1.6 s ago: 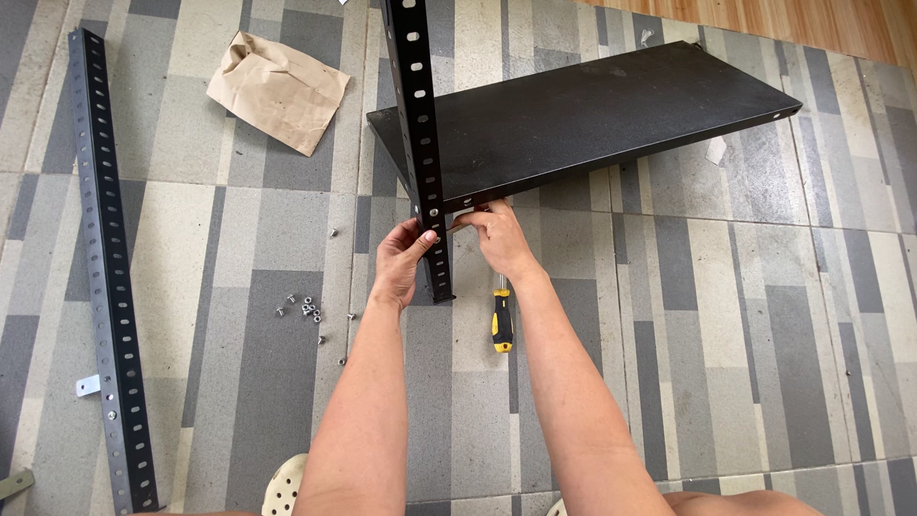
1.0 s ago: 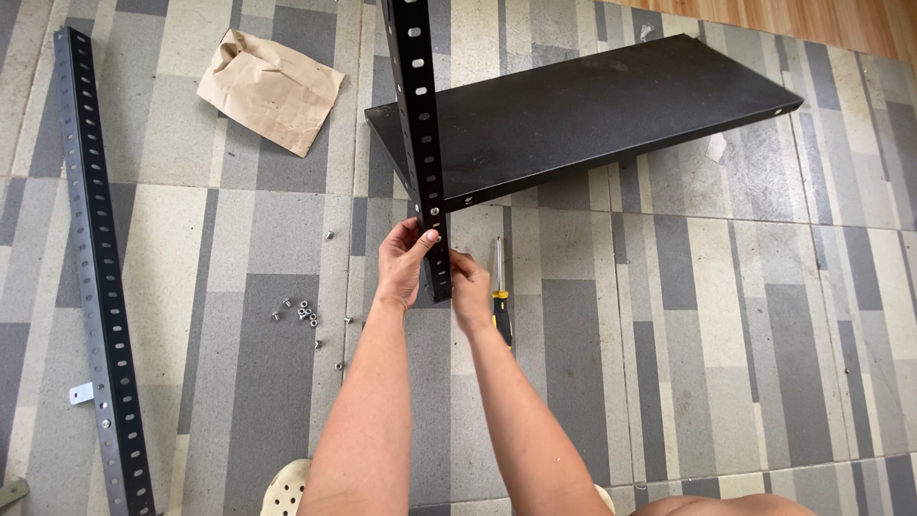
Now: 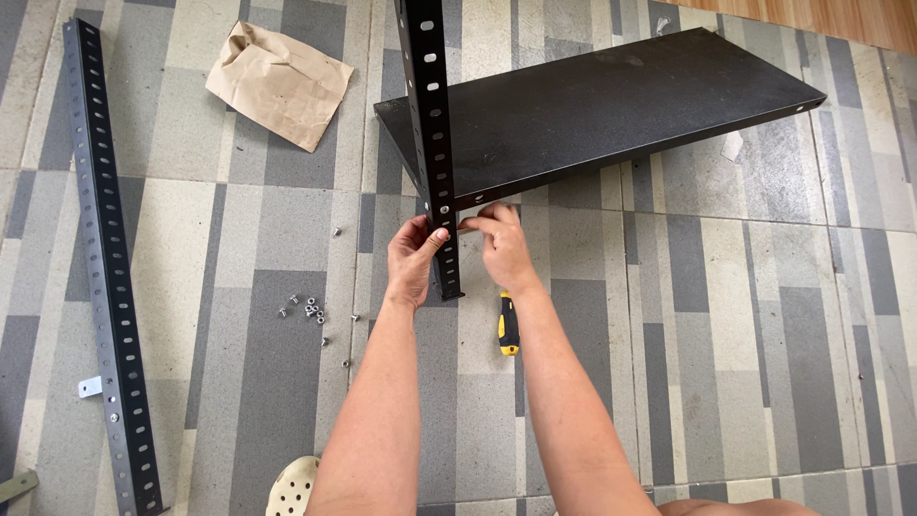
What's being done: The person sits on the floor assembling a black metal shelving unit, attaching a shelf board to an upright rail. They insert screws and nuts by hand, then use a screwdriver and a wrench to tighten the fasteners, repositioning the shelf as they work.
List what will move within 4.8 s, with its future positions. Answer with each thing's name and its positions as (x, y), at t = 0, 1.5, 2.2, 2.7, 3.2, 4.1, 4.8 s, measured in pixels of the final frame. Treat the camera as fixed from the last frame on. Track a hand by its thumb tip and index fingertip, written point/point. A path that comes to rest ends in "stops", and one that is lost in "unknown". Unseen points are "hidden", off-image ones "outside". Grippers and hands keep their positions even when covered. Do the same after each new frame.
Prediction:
yellow and black screwdriver: (507, 317) (490, 332) (460, 292) (462, 287) (459, 291) (459, 296) (467, 284)
left hand: (446, 232)/(439, 221) (436, 235)/(441, 217) (426, 205)/(422, 176) (430, 199)/(426, 174) (426, 195)/(420, 173) (435, 205)/(420, 175) (431, 213)/(435, 181)
right hand: (486, 232)/(464, 228) (480, 356)/(499, 324) (455, 315)/(471, 284) (456, 311)/(475, 279) (454, 315)/(473, 285) (455, 317)/(468, 283) (471, 300)/(471, 272)

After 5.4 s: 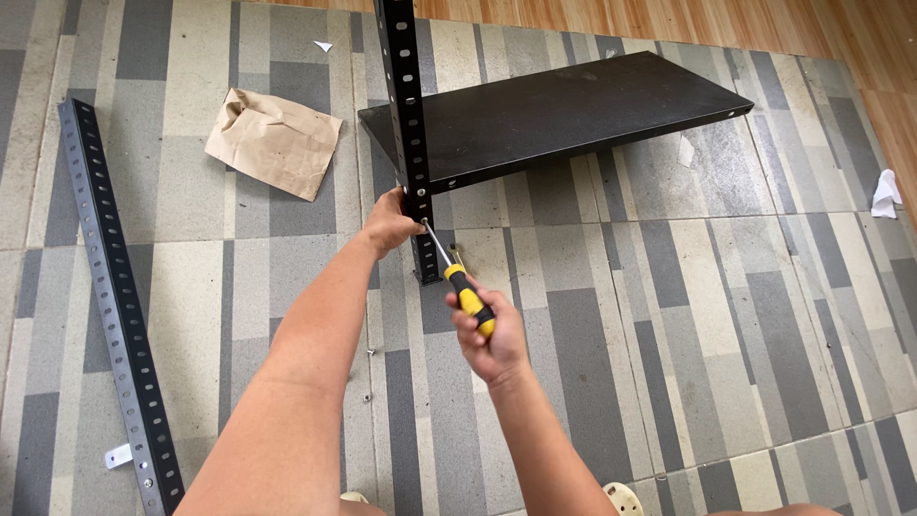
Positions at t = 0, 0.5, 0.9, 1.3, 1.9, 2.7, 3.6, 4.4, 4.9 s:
yellow and black screwdriver: (461, 285) (472, 285) (486, 288) (478, 296) (482, 282) (480, 284) (486, 279) (481, 281) (478, 285)
right hand: (478, 283)/(457, 262) (491, 294)/(468, 274) (492, 297)/(495, 281) (491, 309)/(485, 295) (494, 312)/(499, 285) (508, 297)/(501, 278) (491, 299)/(495, 268) (486, 304)/(488, 274) (490, 298)/(510, 263)

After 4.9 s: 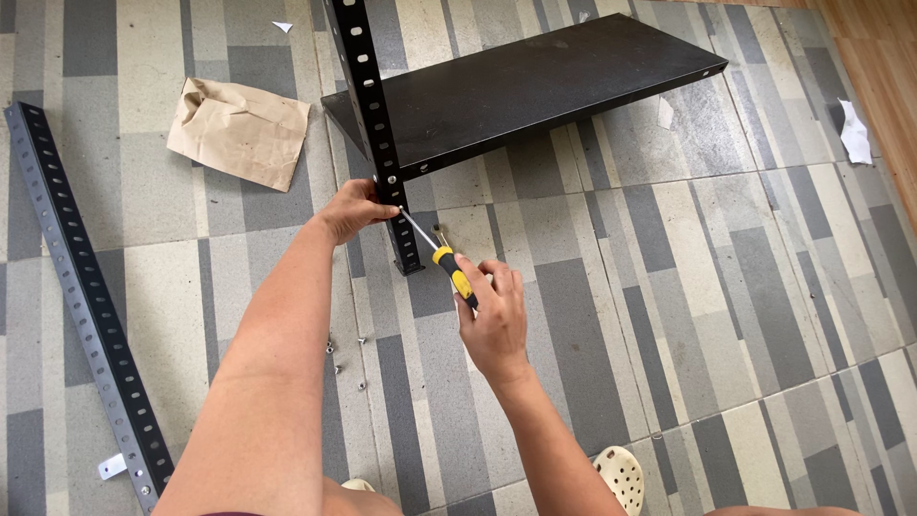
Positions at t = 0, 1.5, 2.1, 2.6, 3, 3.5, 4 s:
yellow and black screwdriver: (451, 268) (457, 280) (453, 281) (454, 279) (462, 257) (468, 236) (475, 236)
right hand: (466, 281)/(483, 242) (475, 277)/(465, 290) (448, 311)/(454, 275) (457, 289)/(459, 270) (463, 273)/(471, 238) (474, 248)/(500, 218) (505, 241)/(519, 206)

